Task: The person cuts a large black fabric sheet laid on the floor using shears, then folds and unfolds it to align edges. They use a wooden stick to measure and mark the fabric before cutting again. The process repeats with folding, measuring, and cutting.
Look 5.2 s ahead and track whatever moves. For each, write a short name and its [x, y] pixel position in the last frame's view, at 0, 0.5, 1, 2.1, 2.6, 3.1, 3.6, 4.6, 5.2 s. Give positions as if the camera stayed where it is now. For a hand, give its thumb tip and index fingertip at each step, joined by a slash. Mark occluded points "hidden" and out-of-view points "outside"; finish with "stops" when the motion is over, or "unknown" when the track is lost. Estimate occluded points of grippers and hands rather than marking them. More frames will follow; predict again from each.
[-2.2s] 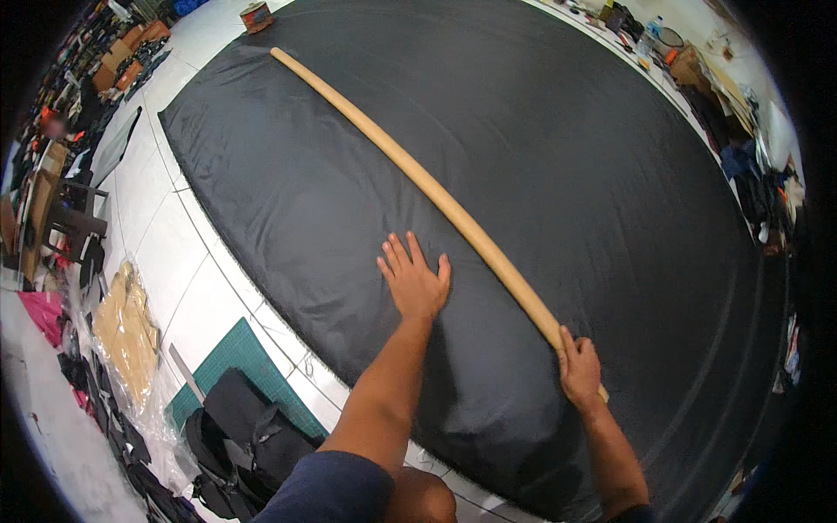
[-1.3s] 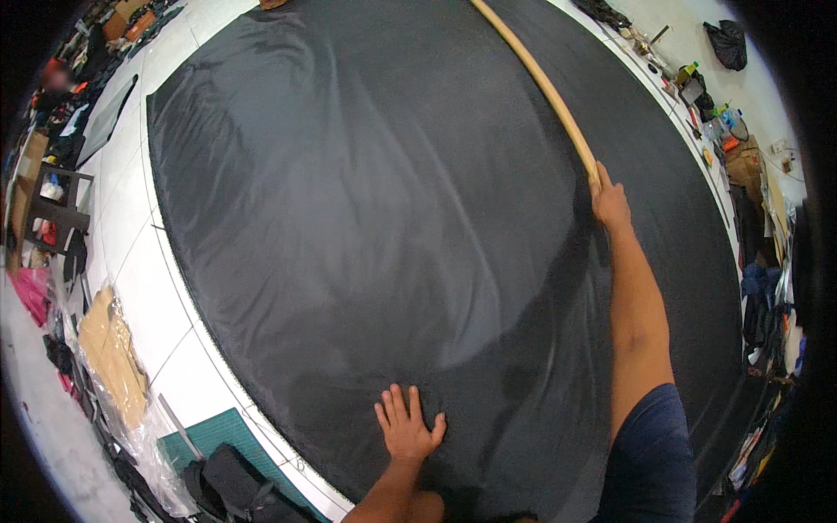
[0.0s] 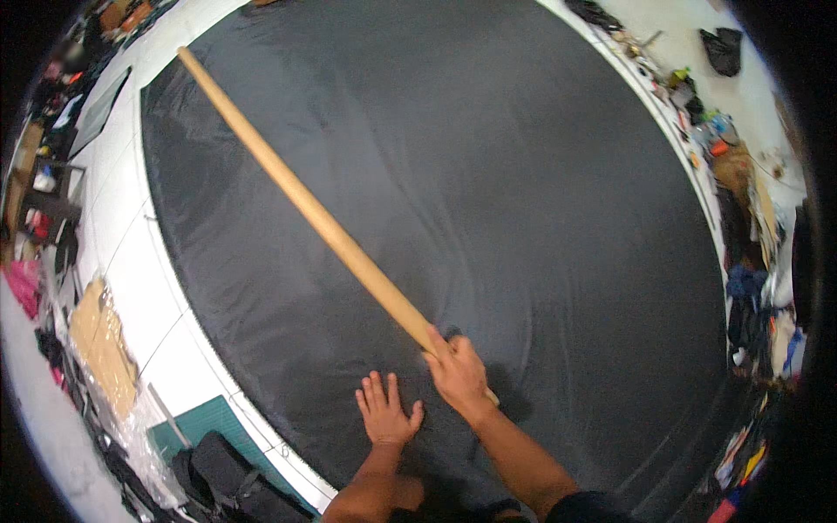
long wooden stick: [327, 228] [598, 310] [613, 483] [629, 464] [245, 481] [234, 397] [239, 409] stops
left hand: [418, 403]/[389, 377] [395, 396]/[372, 361] [288, 443]/[279, 426] [320, 496]/[319, 488] [339, 507]/[309, 478] [238, 377]/[217, 361] [324, 416]/[303, 386] outside outside
right hand: [428, 359]/[433, 330] [529, 491]/[550, 479] outside outside outside/[369, 520] outside outside outside outside

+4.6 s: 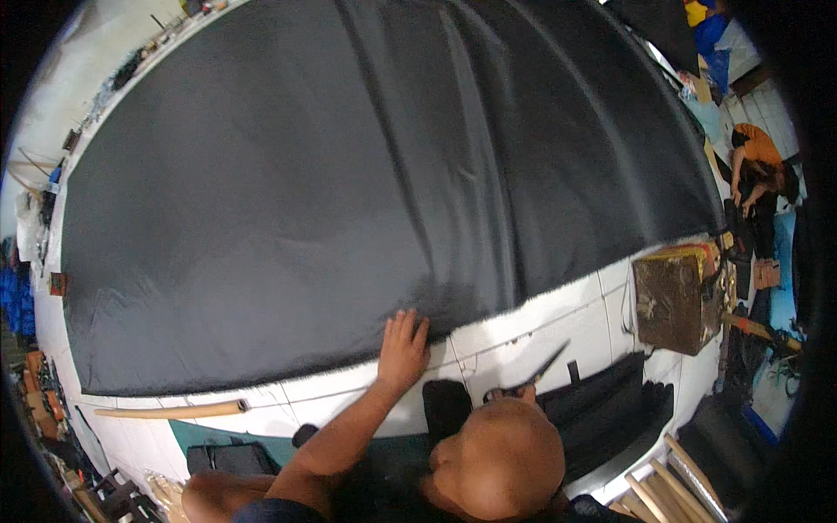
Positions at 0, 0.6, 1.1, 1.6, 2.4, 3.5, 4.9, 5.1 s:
black-handled shears: [534, 377] [471, 377] [465, 373] [461, 364] [450, 329] [434, 268] [396, 153] [391, 144]
left hand: [426, 348]/[425, 320] [433, 349]/[436, 325] [435, 352]/[440, 327] [436, 356]/[440, 329] [438, 360]/[442, 330] [438, 365]/[439, 335] [451, 370]/[457, 336] [450, 370]/[457, 336]
right hand: [492, 407]/[509, 406] [440, 484]/[451, 464] [455, 400]/[464, 403] [455, 395]/[468, 400] [447, 360]/[459, 370] [424, 295]/[443, 311] [388, 178]/[408, 198] [385, 169]/[404, 190]

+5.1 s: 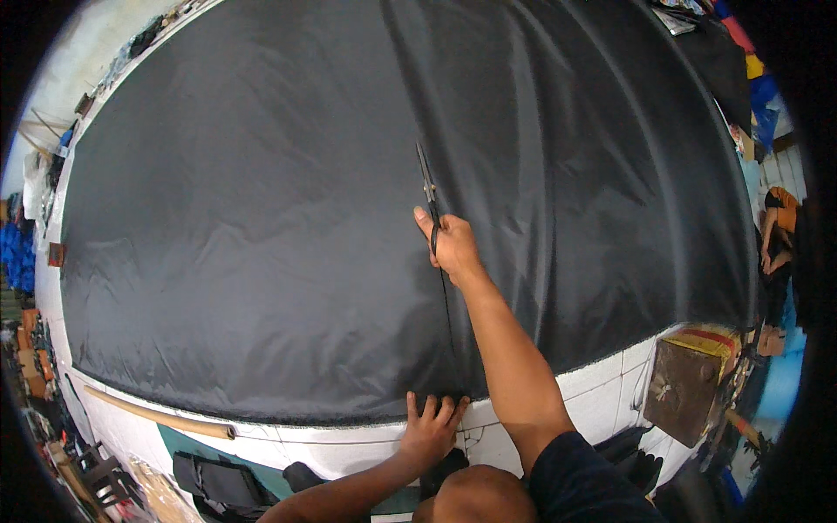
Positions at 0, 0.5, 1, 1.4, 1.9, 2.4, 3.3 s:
black-handled shears: [430, 196] [420, 140] [415, 109] [410, 110] [414, 123] [406, 85] [392, 23]
left hand: [453, 432]/[465, 401] [452, 436]/[467, 403] [451, 437]/[468, 403] [427, 204]/[394, 161] [425, 212]/[391, 174] [430, 231]/[398, 198] [385, 110]/[356, 96]
right hand: [415, 210]/[434, 237] [407, 149]/[422, 181] [399, 115]/[417, 143] [396, 118]/[405, 147] [402, 135]/[414, 163] [395, 93]/[410, 115] [380, 30]/[393, 44]

